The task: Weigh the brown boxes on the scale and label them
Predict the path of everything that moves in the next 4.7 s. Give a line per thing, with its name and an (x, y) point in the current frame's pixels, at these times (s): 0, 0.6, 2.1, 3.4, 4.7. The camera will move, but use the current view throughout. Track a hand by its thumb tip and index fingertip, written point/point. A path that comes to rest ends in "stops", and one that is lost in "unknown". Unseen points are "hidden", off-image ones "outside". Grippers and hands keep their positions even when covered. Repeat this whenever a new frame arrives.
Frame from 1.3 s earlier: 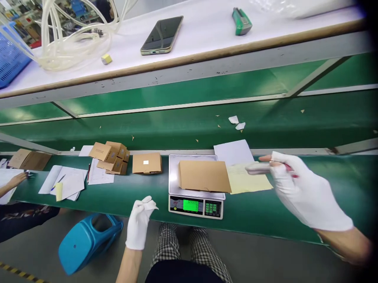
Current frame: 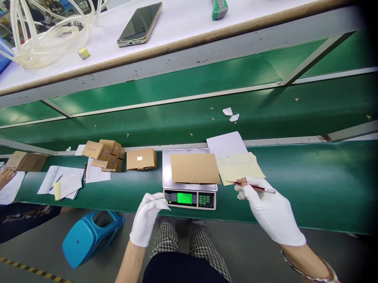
red pen: (252, 186) (253, 181) (240, 179) (207, 174) (210, 174)
left hand: (155, 201)/(154, 207) (156, 199)/(154, 204) (157, 202)/(157, 207) (185, 208)/(191, 202) (185, 207)/(190, 202)
right hand: (242, 183)/(240, 183) (243, 179)/(243, 178) (230, 177)/(230, 176) (201, 171)/(201, 172) (202, 171)/(203, 171)

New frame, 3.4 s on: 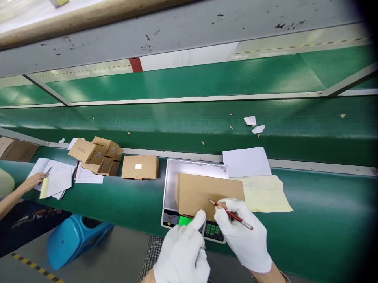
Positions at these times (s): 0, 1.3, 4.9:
large brown cardboard box: (210, 195) (210, 197) (208, 182)
white printed paper sheet: (246, 162) (246, 162) (106, 213)
pale yellow paper sheet: (265, 193) (265, 193) (90, 211)
left hand: (191, 255)/(202, 251) (191, 254)/(200, 251) (65, 219)/(71, 217)
right hand: (221, 207)/(221, 209) (223, 207)/(224, 208) (100, 225)/(102, 225)

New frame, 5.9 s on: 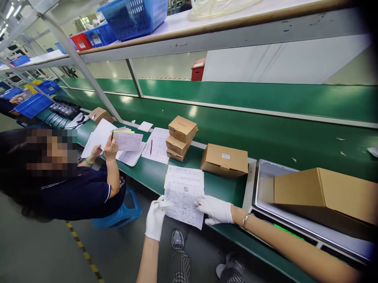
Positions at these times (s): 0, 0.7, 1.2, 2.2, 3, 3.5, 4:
red pen: hidden (220, 236) (233, 253) outside hidden hidden hidden
white label backing strip: (167, 204) (175, 218) (206, 236) (296, 244) (334, 233) (268, 220) (166, 196)
left hand: (160, 202)/(163, 203) (172, 217)/(174, 217) (207, 239)/(210, 234) (282, 254)/(291, 249) (346, 246)/(344, 258) (274, 232)/(273, 240) (168, 197)/(165, 205)
right hand: (205, 219)/(201, 214) (216, 231)/(207, 222) (214, 239)/(211, 232) (321, 267)/(306, 253) outside outside (238, 221)/(233, 219)

